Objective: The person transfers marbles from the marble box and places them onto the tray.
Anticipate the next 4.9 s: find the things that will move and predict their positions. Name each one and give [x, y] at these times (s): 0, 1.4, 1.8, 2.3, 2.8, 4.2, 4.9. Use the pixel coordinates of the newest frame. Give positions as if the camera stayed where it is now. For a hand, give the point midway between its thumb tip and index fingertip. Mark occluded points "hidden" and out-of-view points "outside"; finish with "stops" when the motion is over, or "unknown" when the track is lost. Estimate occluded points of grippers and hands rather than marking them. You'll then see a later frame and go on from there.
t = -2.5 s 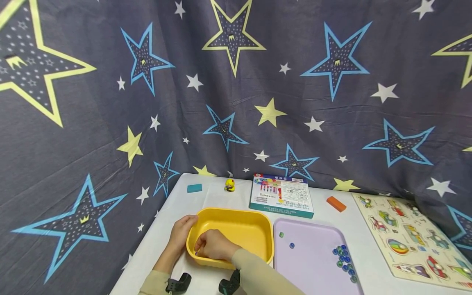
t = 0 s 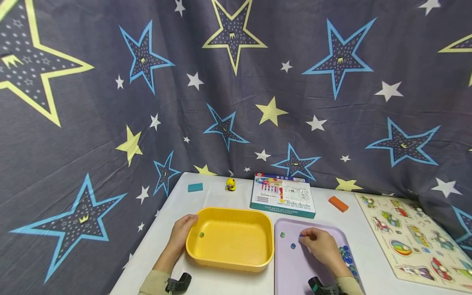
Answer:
green glass marble: [201, 234] [201, 234] hidden hidden hidden hidden [311, 249]
right hand: [309, 239] [218, 238] [210, 252] [208, 258] [211, 260] [301, 230] [318, 246]

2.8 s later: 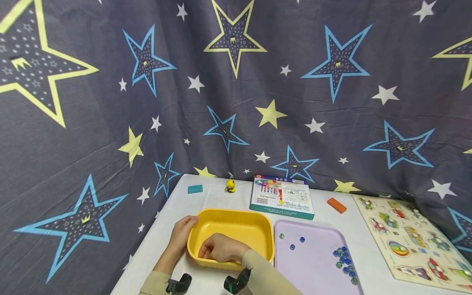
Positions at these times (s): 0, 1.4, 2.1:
right hand: [211, 261] [301, 231] [317, 246]

